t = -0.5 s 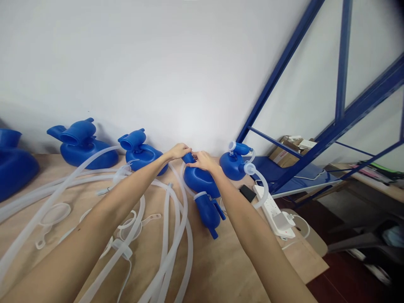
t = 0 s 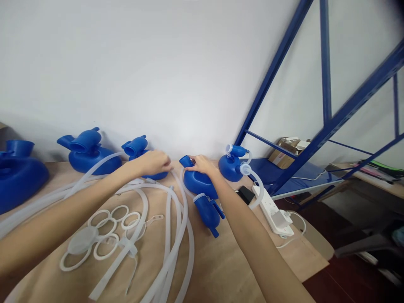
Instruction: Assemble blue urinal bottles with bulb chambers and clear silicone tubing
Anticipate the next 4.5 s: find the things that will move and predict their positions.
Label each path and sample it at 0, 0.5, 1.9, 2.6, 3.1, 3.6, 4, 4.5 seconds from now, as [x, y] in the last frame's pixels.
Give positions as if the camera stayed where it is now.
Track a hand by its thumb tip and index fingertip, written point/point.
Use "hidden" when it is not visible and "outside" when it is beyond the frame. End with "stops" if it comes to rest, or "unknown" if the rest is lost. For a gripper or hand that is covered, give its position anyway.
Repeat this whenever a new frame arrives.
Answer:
blue urinal bottle: [199, 182] [208, 169] stops
slim blue bulb chamber: [238, 151] [238, 151] hidden [232, 157] stops
clear silicone tube with screw cap: [260, 187] hidden [257, 208] [256, 202] stops
small translucent lid: [229, 149] [229, 149] hidden [224, 154] [224, 160] [223, 161] [219, 152] [173, 189]
right hand: [185, 169]/[188, 162] [230, 165]/[235, 158] [236, 176]/[236, 170] [226, 162]/[231, 153] [230, 163]/[234, 152] stops

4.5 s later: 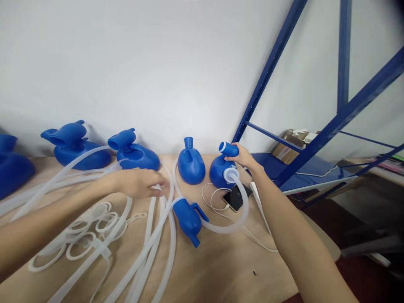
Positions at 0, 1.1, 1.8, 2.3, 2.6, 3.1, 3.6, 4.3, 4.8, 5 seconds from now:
slim blue bulb chamber: [230, 150] [226, 149] [227, 145] [225, 145] [223, 152] [223, 155] [238, 166] [232, 169] [189, 152] [196, 144]
clear silicone tube with screw cap: [244, 202] [244, 202] [244, 202] [244, 202] [237, 199] [239, 200] [238, 202] [236, 200] [241, 201] [243, 202]
left hand: [176, 168]/[177, 162] [126, 196]/[127, 193] [226, 153]/[218, 132] [230, 148]/[219, 143] [226, 149]/[215, 141] [226, 157]/[217, 148] [237, 183]/[240, 173] [234, 172]/[226, 165] [187, 146]/[183, 149] [196, 145]/[189, 138]
right hand: [224, 158]/[230, 146] [223, 158]/[227, 145] [226, 153]/[227, 132] [240, 152]/[235, 157] [245, 155]/[238, 155] [237, 156]/[237, 156] [263, 144]/[259, 156] [267, 150]/[266, 160] unknown

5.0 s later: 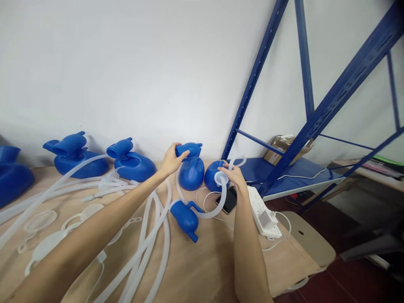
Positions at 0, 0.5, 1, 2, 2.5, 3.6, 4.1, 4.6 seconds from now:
slim blue bulb chamber: [188, 151] [192, 154] [195, 154] [198, 148] stops
left hand: [188, 151]/[182, 146] [192, 153]/[190, 148] [193, 153]/[177, 145] [220, 172]/[224, 174] [217, 175]/[223, 176] [218, 176]/[219, 175] [220, 172]/[222, 169] [222, 185]/[231, 181]

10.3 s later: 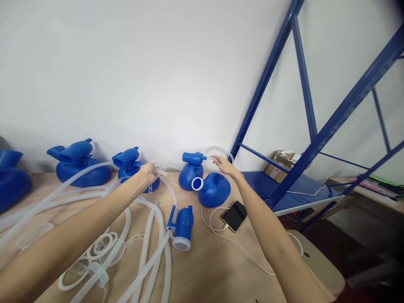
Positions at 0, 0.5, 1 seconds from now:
clear silicone tube with screw cap: [165, 167] [162, 163] [154, 162]
right hand: [215, 159]/[210, 155] [239, 146]/[239, 139] [238, 166]/[240, 164]

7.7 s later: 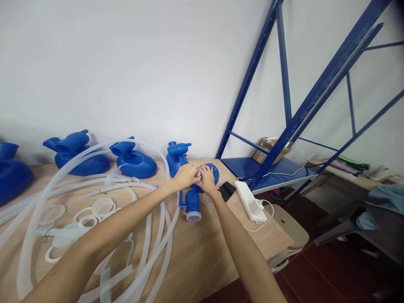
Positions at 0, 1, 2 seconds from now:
blue bulb chamber with handle and white cap: [193, 205] [193, 205] [163, 185]
white sealing ring: [198, 174] [107, 206] hidden
left hand: [201, 177]/[199, 174] [95, 212]/[95, 211] [150, 179]/[155, 167]
right hand: [195, 177]/[194, 170] [203, 191]/[195, 176] [149, 195]/[148, 175]

